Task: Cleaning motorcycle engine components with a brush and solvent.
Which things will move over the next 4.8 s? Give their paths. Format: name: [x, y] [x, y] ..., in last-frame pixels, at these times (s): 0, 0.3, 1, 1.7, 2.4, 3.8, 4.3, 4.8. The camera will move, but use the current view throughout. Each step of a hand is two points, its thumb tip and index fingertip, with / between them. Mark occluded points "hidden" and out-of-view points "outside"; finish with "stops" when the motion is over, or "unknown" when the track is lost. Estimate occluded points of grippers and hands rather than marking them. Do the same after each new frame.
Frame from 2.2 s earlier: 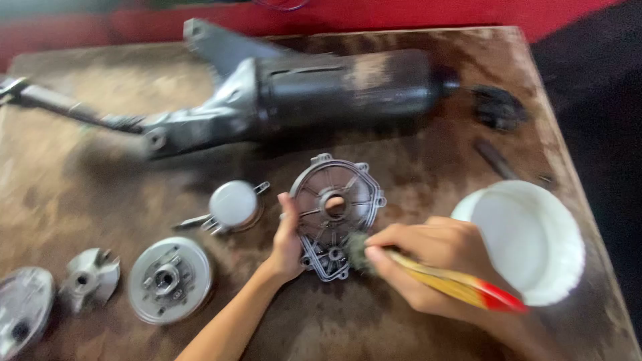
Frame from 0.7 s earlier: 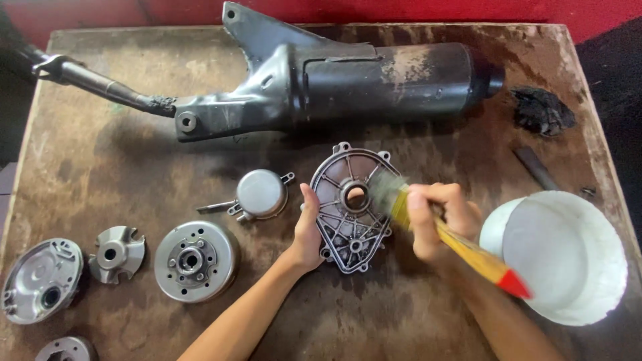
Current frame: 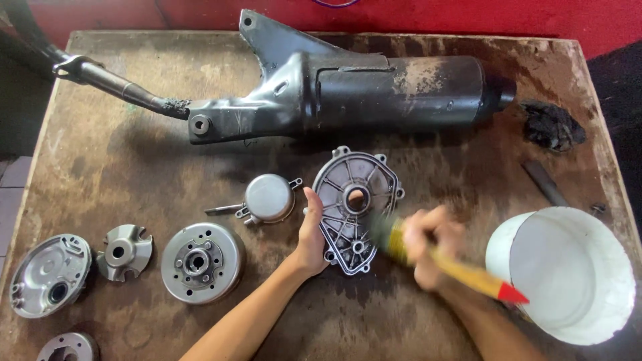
yellow paintbrush with red tip: [446, 263] [443, 253] [445, 273] [452, 247] [448, 242] [452, 263] [444, 240] [435, 256]
ribbed metal gearbox cover: [354, 211] [355, 211] [355, 213] [357, 212] [355, 213] [356, 214] [355, 206] [373, 222]
left hand: [308, 188]/[364, 186] [308, 188]/[364, 186] [309, 189]/[360, 183] [310, 189]/[360, 186] [311, 190]/[361, 188] [313, 187]/[365, 186] [312, 185]/[362, 184] [328, 190]/[377, 198]
right hand: [428, 219]/[429, 222] [433, 210]/[433, 212] [409, 243]/[412, 246] [412, 238]/[417, 240] [418, 217]/[431, 218] [414, 228]/[425, 227] [417, 211]/[426, 210] [373, 252]/[375, 245]

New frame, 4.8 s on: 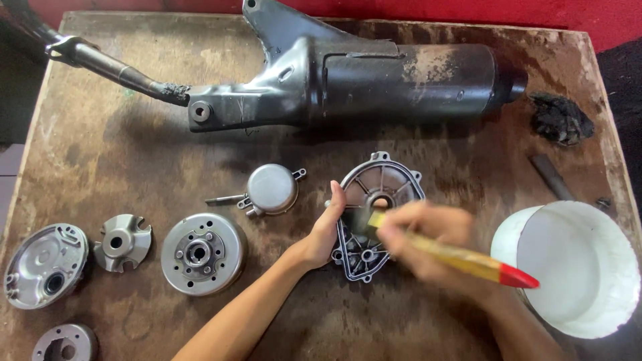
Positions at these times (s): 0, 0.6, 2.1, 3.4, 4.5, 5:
yellow paintbrush with red tip: [441, 251] [435, 267] [446, 230] [435, 246] [432, 242] [434, 248]
right hand: [378, 247]/[379, 240] [382, 242]/[383, 229] [397, 202]/[400, 184] [384, 221]/[398, 198] [390, 210]/[400, 194] [377, 247]/[379, 226]

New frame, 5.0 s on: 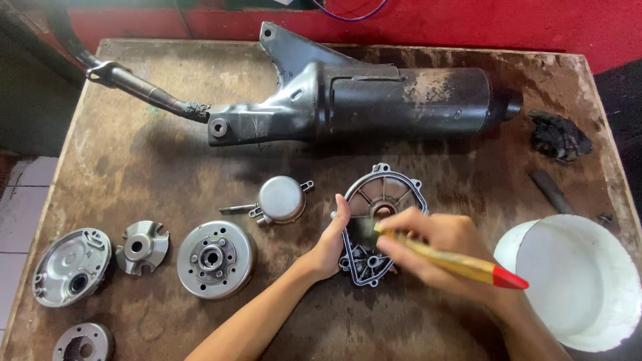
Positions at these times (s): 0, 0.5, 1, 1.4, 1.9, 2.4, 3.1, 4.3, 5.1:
yellow paintbrush with red tip: [435, 257] [433, 255] [438, 260] [449, 252] [456, 250] [354, 189] [269, 156] [555, 239] [434, 257]
ribbed metal gearbox cover: [381, 225] [378, 223] [378, 222] [363, 210] [356, 205] [229, 168] [189, 158] [165, 177] [165, 177]
small round metal cap with two tabs: [282, 199] [282, 199] [282, 199] [282, 199] [282, 199] [282, 199] [282, 199] [372, 199] [376, 201]
left hand: [336, 195]/[385, 205] [334, 194]/[386, 206] [328, 192]/[382, 201] [310, 188]/[369, 185] [306, 184]/[357, 175] [203, 151]/[180, 124] [195, 167]/[167, 137] [343, 171]/[384, 174] [353, 180]/[378, 175]
right hand: [380, 255]/[382, 235] [396, 217]/[409, 203] [384, 255]/[383, 240] [401, 223]/[409, 210] [393, 244]/[396, 232] [314, 157]/[323, 131] [226, 146]/[233, 136] [509, 212]/[512, 213] [408, 224]/[414, 220]

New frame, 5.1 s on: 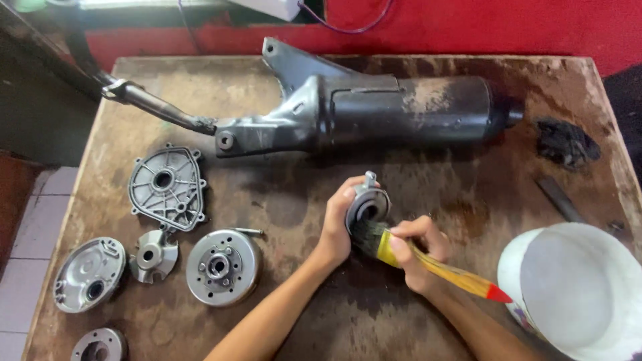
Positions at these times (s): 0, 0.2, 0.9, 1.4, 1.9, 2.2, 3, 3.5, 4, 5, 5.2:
yellow paintbrush with red tip: [429, 264] [428, 262] [455, 257] [445, 263] [435, 272] [434, 267] [441, 255] [439, 264] [434, 271] [435, 267] [445, 249]
left hand: [348, 188]/[374, 183] [350, 186]/[377, 184] [337, 184]/[371, 181] [340, 191]/[370, 186] [341, 188]/[373, 186] [350, 191]/[379, 189] [355, 190]/[380, 187] [343, 187]/[371, 182] [348, 188]/[375, 181] [355, 186]/[382, 185] [362, 189]/[384, 184]
right hand: [403, 232]/[410, 227] [403, 234]/[406, 231] [425, 226]/[429, 222] [411, 232]/[414, 227] [409, 242]/[417, 237] [399, 242]/[404, 237] [411, 226]/[416, 218] [411, 236]/[418, 230] [406, 238]/[415, 232] [410, 238]/[416, 235] [418, 225]/[427, 222]

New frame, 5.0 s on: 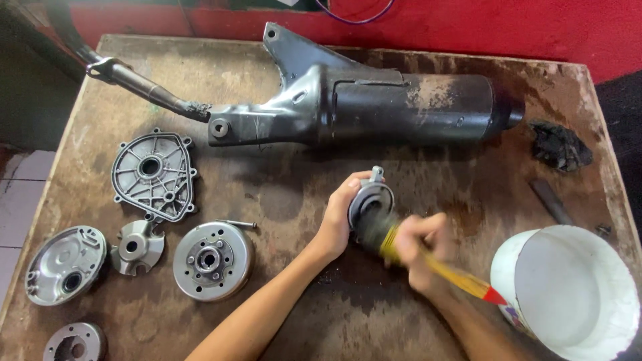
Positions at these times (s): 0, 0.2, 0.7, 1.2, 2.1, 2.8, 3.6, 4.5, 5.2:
yellow paintbrush with red tip: [431, 264] [442, 246] [445, 248] [443, 250] [436, 263] [441, 243] [444, 253] [436, 249] [422, 255]
right hand: [407, 234]/[413, 231] [417, 221]/[425, 218] [420, 224]/[428, 219] [414, 224]/[422, 219] [409, 232]/[419, 229] [414, 220]/[426, 217] [410, 221]/[416, 219] [416, 219]/[427, 211] [397, 228]/[404, 217]

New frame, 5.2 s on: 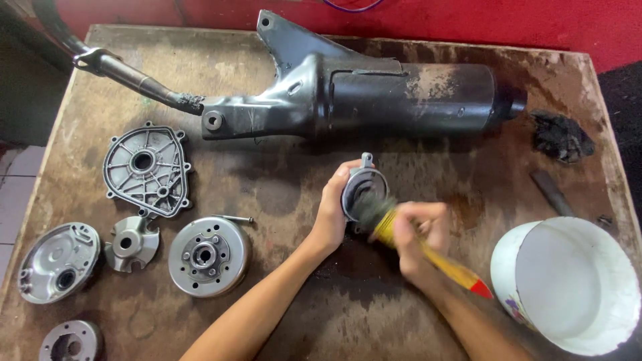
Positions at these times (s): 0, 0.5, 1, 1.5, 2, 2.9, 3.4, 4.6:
yellow paintbrush with red tip: [421, 249] [425, 257] [423, 262] [421, 251] [437, 243] [437, 254] [434, 256] [444, 238]
left hand: [344, 171]/[372, 168] [351, 173]/[374, 170] [352, 174]/[376, 171] [352, 173]/[375, 172] [345, 168]/[376, 168] [336, 166]/[367, 165] [335, 165]/[367, 163] [362, 179]/[383, 174]
right hand: [395, 222]/[403, 211] [396, 229]/[405, 221] [402, 228]/[410, 221] [404, 225]/[411, 213] [417, 219]/[422, 212] [410, 224]/[416, 221] [410, 222]/[418, 220] [421, 215]/[426, 209]

